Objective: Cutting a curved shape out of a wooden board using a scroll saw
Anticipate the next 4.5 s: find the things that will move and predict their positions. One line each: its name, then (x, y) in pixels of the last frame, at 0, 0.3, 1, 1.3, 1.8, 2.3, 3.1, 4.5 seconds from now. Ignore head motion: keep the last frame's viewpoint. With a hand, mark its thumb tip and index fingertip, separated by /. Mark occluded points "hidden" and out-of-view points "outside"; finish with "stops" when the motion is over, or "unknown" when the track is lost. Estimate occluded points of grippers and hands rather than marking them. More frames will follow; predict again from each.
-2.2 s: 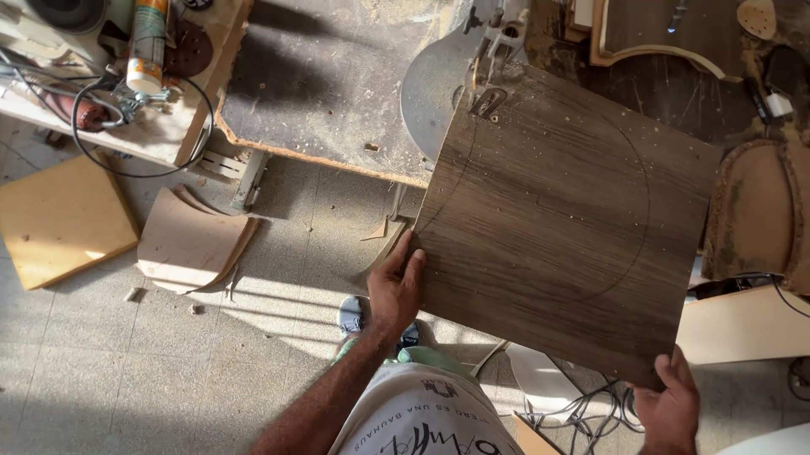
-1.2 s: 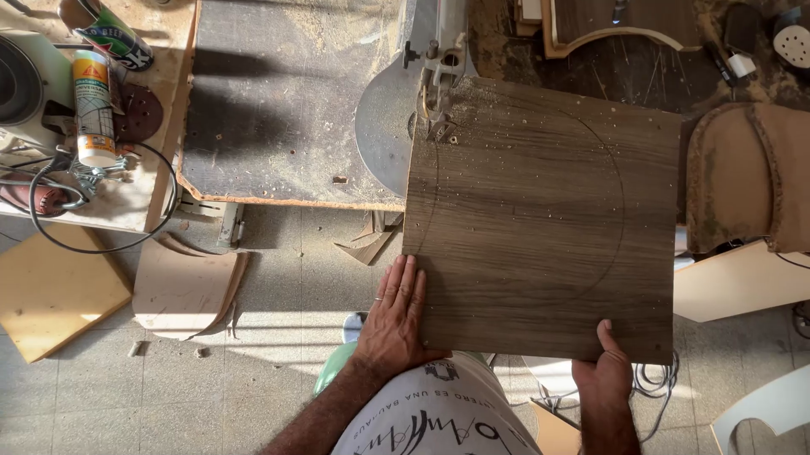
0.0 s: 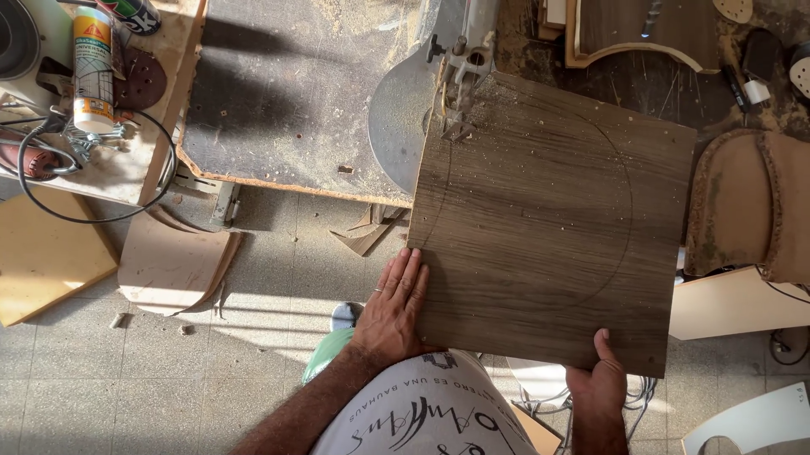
dark wood-grain board with a drawn curve: (554, 221) (553, 220) (555, 211) (555, 204) (554, 202) (555, 195) (554, 186) (551, 181)
left hand: (449, 343)/(428, 266) (448, 342)/(427, 264) (456, 340)/(433, 257) (461, 344)/(438, 254) (461, 339)/(439, 251) (464, 336)/(441, 246) (468, 330)/(443, 241) (469, 323)/(442, 233)
right hand: (601, 327)/(608, 327) (601, 325)/(606, 325) (608, 312)/(619, 310) (612, 304)/(621, 303) (614, 301)/(620, 301) (615, 293)/(622, 294) (618, 283)/(626, 284) (618, 276)/(627, 277)

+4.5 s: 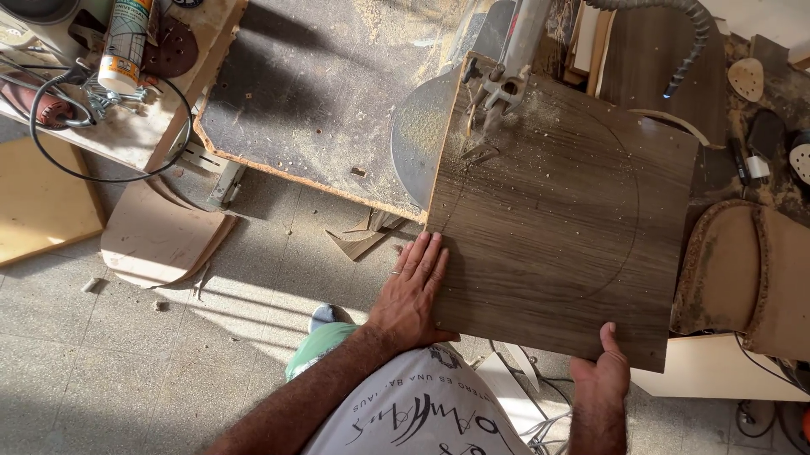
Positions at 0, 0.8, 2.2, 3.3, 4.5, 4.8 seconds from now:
dark wood-grain board with a drawn curve: (559, 217) (567, 213) (575, 203) (576, 190) (570, 185) (569, 183)
left hand: (460, 343)/(450, 249) (469, 339)/(457, 248) (456, 217)/(454, 167) (416, 216)/(456, 165) (412, 214)/(454, 159) (413, 212)/(454, 157)
right hand: (609, 321)/(617, 324) (584, 307)/(592, 306) (581, 285)/(592, 293) (564, 275)/(576, 289) (560, 270)/(568, 289) (560, 268)/(568, 284)

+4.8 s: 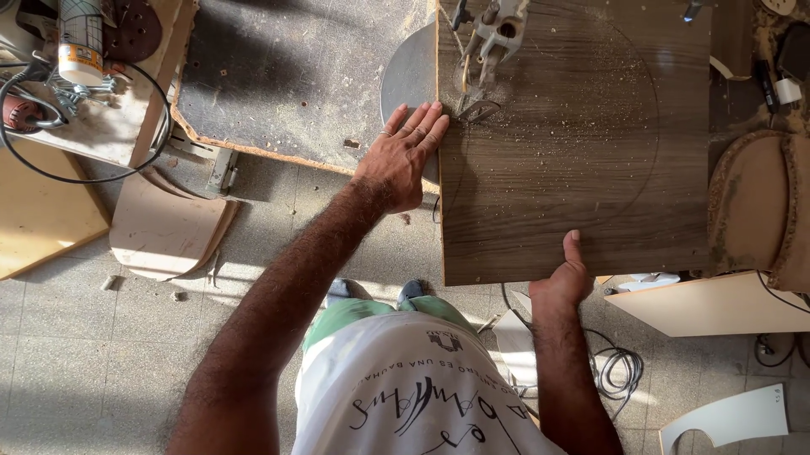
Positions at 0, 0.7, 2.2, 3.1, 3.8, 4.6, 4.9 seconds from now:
dark wood-grain board with a drawn curve: (573, 133) (576, 126) (573, 118) (575, 113) (573, 107) (569, 101) (570, 99)
left hand: (408, 182)/(447, 117) (409, 174)/(447, 114) (410, 166)/(447, 104) (418, 165)/(449, 105) (422, 159)/(450, 100) (434, 156)/(449, 93) (424, 149)/(449, 91)
right hand: (569, 225)/(578, 240) (572, 216)/(580, 230) (579, 203)/(585, 225) (586, 200)/(590, 206) (587, 194)/(591, 201) stops

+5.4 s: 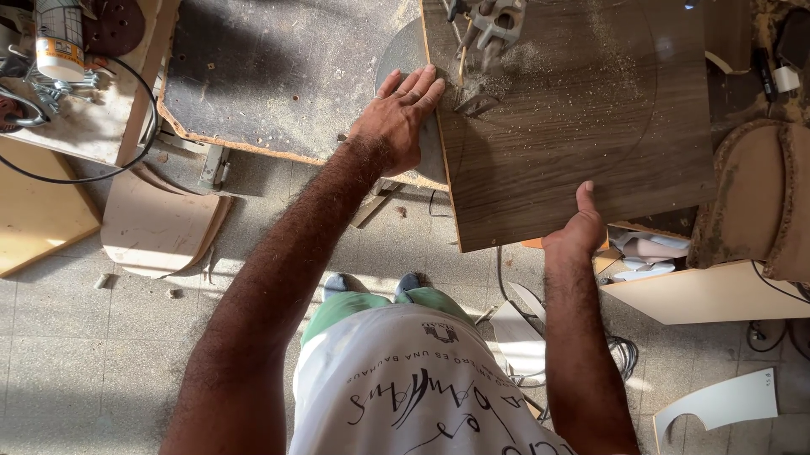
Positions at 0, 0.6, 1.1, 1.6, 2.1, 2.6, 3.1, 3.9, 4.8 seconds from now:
dark wood-grain board with a drawn curve: (570, 88) (568, 84) (568, 80) (567, 77) (568, 73) (570, 67) (570, 68) (572, 71) (568, 66)
left hand: (414, 149)/(444, 81) (413, 145)/(442, 78) (413, 145)/(442, 75) (414, 141)/(442, 73) (415, 136)/(442, 68) (412, 134)/(441, 67) (412, 132)/(441, 64) (408, 128)/(442, 59) (410, 120)/(441, 56)
right hand: (584, 177)/(585, 184) (584, 174)/(586, 183) (585, 171)/(584, 180) (585, 168)/(583, 178) (586, 164)/(582, 180) (588, 160)/(582, 171) (589, 158)/(585, 170) (591, 155)/(589, 169) (590, 150)/(588, 162)

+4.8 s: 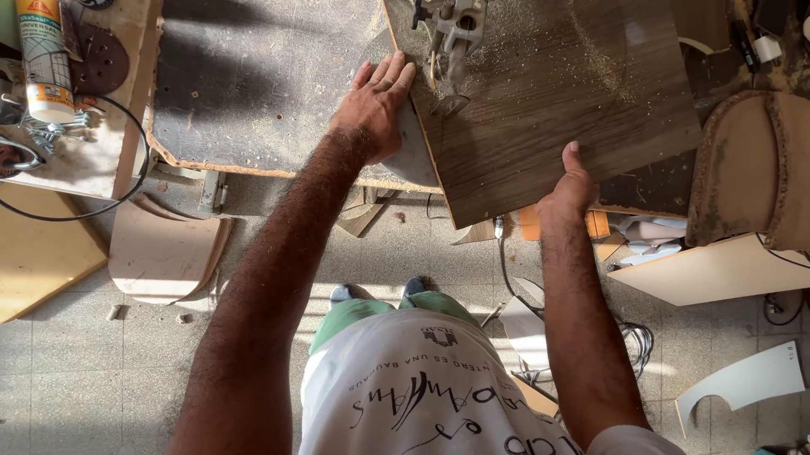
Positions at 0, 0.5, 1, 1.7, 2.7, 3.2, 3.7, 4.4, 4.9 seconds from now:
dark wood-grain board with a drawn curve: (539, 59) (537, 57) (550, 75) (554, 146) (535, 227) (521, 249) (510, 263) (490, 275) (483, 283)
left hand: (390, 128)/(414, 63) (388, 128)/(412, 61) (410, 197)/(406, 181) (439, 238)/(439, 239) (401, 307)/(397, 315) (370, 311)/(373, 320) (346, 311)/(349, 317) (310, 287)/(310, 298) (372, 343)/(389, 342)
right hand: (571, 140)/(572, 151) (566, 146)/(566, 147) (559, 170)/(576, 176) (548, 237)/(563, 234) (503, 335)/(513, 327) (476, 365)/(486, 357) (449, 378)/(461, 372) (408, 385)/(398, 384) (415, 446)/(398, 426)

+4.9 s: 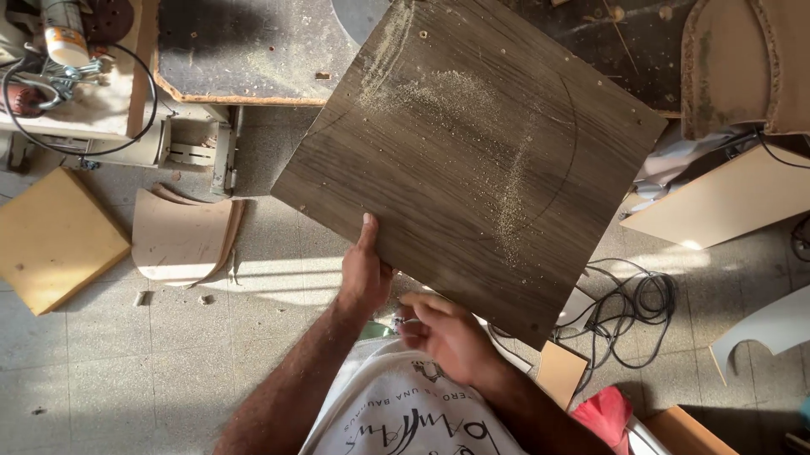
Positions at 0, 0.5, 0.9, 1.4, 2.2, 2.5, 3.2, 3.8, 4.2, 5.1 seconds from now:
dark wood-grain board with a drawn curve: (468, 147) (446, 161) (456, 157) (462, 168) (404, 190) (390, 194) (408, 197) (407, 191) (374, 174) (339, 163)
left hand: (369, 214)/(388, 225) (337, 211)/(357, 219) (353, 216)/(371, 220) (363, 228)/(379, 232) (351, 310)/(358, 309) (324, 290)/(330, 299) (282, 248)/(260, 282) (226, 262)/(236, 274) (303, 277)/(299, 280) (253, 230)/(242, 242)
right hand: (419, 307)/(403, 300) (513, 305)/(517, 305) (530, 300)/(534, 288) (542, 303)/(544, 291) (445, 382)/(447, 392) (522, 211)/(556, 183) (525, 287)/(528, 290) (498, 313)/(491, 313) (477, 278)/(486, 306) (515, 146)/(540, 152)

